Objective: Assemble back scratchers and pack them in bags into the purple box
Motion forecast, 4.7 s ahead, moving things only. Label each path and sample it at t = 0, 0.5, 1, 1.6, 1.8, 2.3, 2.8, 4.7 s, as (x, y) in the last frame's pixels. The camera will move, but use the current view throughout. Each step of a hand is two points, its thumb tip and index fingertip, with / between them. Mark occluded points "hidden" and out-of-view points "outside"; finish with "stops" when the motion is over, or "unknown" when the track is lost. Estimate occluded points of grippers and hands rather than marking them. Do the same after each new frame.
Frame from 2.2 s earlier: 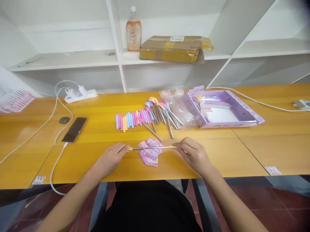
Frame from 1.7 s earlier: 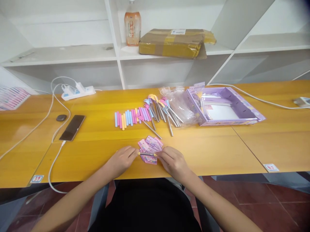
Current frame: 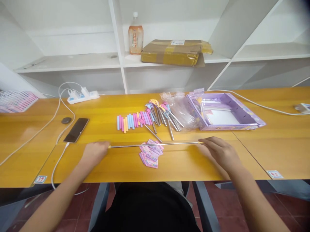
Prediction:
yellow telescopic back scratcher: (153, 145) (144, 154) (143, 156) (151, 149) (151, 150) (154, 148) (149, 154) (137, 120)
left hand: (105, 147)/(106, 149) (129, 154)/(132, 156) (130, 156)/(131, 159) (88, 148)/(89, 151) (92, 150)/(93, 152) (104, 150)/(104, 153) (137, 155)/(138, 157) (137, 130)/(138, 127)
right hand: (201, 144)/(197, 141) (158, 156)/(156, 155) (158, 155)/(155, 155) (221, 149)/(212, 147) (213, 152)/(212, 149) (210, 149)/(208, 145) (165, 151)/(162, 152) (180, 109)/(179, 109)

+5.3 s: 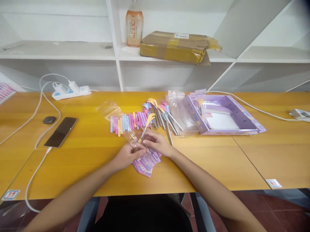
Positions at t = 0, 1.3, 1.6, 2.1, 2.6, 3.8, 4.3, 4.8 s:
yellow telescopic back scratcher: (144, 131) (146, 136) (146, 135) (138, 135) (123, 130) (126, 131) (125, 131) (138, 141)
clear plastic bag: (121, 124) (87, 121) (88, 122) (104, 121) (112, 127) (121, 125) (120, 125) (136, 136)
left hand: (146, 151)/(146, 154) (118, 124)/(118, 127) (119, 125)/(119, 127) (128, 130)/(127, 130) (126, 128)/(125, 129) (140, 143)/(141, 143) (142, 148)/(142, 145) (137, 141)/(137, 138)
right hand: (143, 142)/(140, 138) (152, 140)/(152, 138) (150, 139)/(151, 137) (146, 142)/(146, 139) (147, 139)/(149, 137) (142, 146)/(144, 146) (144, 142)/(145, 141) (145, 167)/(146, 161)

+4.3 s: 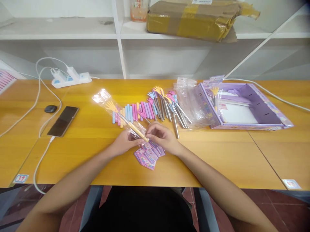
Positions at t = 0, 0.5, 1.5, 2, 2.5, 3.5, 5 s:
yellow telescopic back scratcher: (127, 122) (140, 133) (137, 182) (138, 184) (139, 184) (138, 184) (140, 188)
clear plastic bag: (121, 116) (138, 128) (139, 175) (140, 179) (141, 180) (140, 180) (142, 185)
pink and purple label card: hidden hidden (152, 141) (146, 134) (146, 134) (145, 137) (149, 144)
left hand: (145, 141)/(145, 137) (139, 134)/(140, 130) (139, 132)/(139, 140) (146, 140)/(149, 139) (150, 145)/(151, 143) (149, 142)/(148, 145) (149, 151)/(149, 141)
right hand: (147, 135)/(148, 134) (147, 161)/(149, 154) (154, 141)/(157, 139) (150, 134)/(152, 132) (150, 133)/(151, 132) (149, 137)/(147, 135) (154, 129)/(149, 130)

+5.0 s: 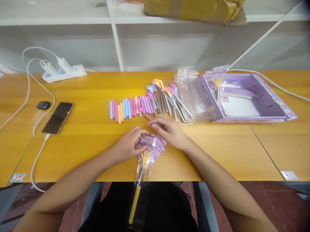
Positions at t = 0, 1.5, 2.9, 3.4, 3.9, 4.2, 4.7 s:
yellow telescopic back scratcher: (139, 185) (139, 184) (226, 93) (218, 100) (223, 97) stops
clear plastic bag: (141, 182) (141, 182) (225, 85) (216, 96) (220, 94) stops
pink and purple label card: (148, 140) (150, 140) (230, 46) (205, 76) stops
left hand: (148, 147)/(148, 136) (147, 142)/(147, 138) (124, 118)/(132, 122) (125, 118)/(132, 122) (130, 122)/(133, 124) (133, 130)/(135, 131) (109, 111)/(106, 107)
right hand: (153, 125)/(148, 125) (148, 145)/(154, 146) (227, 82)/(227, 89) (220, 97)/(219, 98) (195, 91)/(192, 91) (177, 99)/(177, 101) (162, 109)/(161, 109)

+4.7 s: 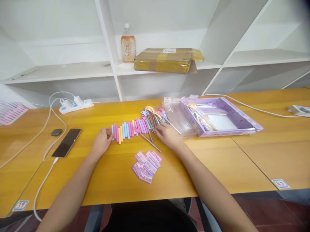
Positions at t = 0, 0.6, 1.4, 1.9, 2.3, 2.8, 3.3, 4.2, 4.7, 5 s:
light blue handle grip: (112, 132) (112, 133) (108, 132) (135, 141) (136, 147) (137, 145) (136, 146) (139, 148) stops
telescopic metal rod with blue claw: hidden hidden (162, 123) (165, 125) (162, 132) (163, 131) (163, 132) (158, 137) (154, 140) (152, 140)
left hand: (113, 134)/(109, 130) (114, 137)/(111, 132) (109, 135)/(109, 138) (132, 143)/(135, 143) (134, 147)/(138, 147) (134, 146)/(137, 146) (134, 147)/(138, 146) (137, 149)/(140, 149) stops
right hand: (156, 129)/(155, 129) (152, 128)/(155, 127) (159, 122)/(157, 125) (156, 127)/(154, 130) (153, 130)/(151, 137) (153, 132)/(150, 137) (153, 132)/(143, 133) (168, 121)/(154, 125) (161, 126)/(146, 131) (158, 128)/(143, 131)

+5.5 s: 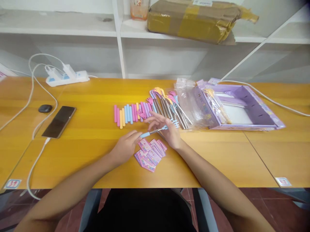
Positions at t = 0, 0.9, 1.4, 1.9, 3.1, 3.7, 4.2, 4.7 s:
light blue handle grip: (142, 137) (137, 147) (115, 144) (91, 140) (115, 145) (133, 142) (77, 139) (77, 142)
telescopic metal rod with blue claw: (160, 130) (157, 141) (155, 149) (161, 137) (162, 138) (152, 141) (161, 137) (162, 139)
left hand: (141, 136)/(144, 137) (141, 149)/(140, 143) (145, 152)/(146, 149) (96, 139)/(97, 137) (111, 144)/(112, 144) (131, 141)/(128, 141) (72, 133)/(74, 136) (78, 136)/(77, 140)
right hand: (167, 118)/(148, 113) (172, 140)/(166, 141) (168, 153)/(165, 153) (224, 138)/(218, 138) (205, 138)/(199, 137) (161, 143)/(161, 145) (230, 135)/(228, 138) (237, 144)/(227, 135)

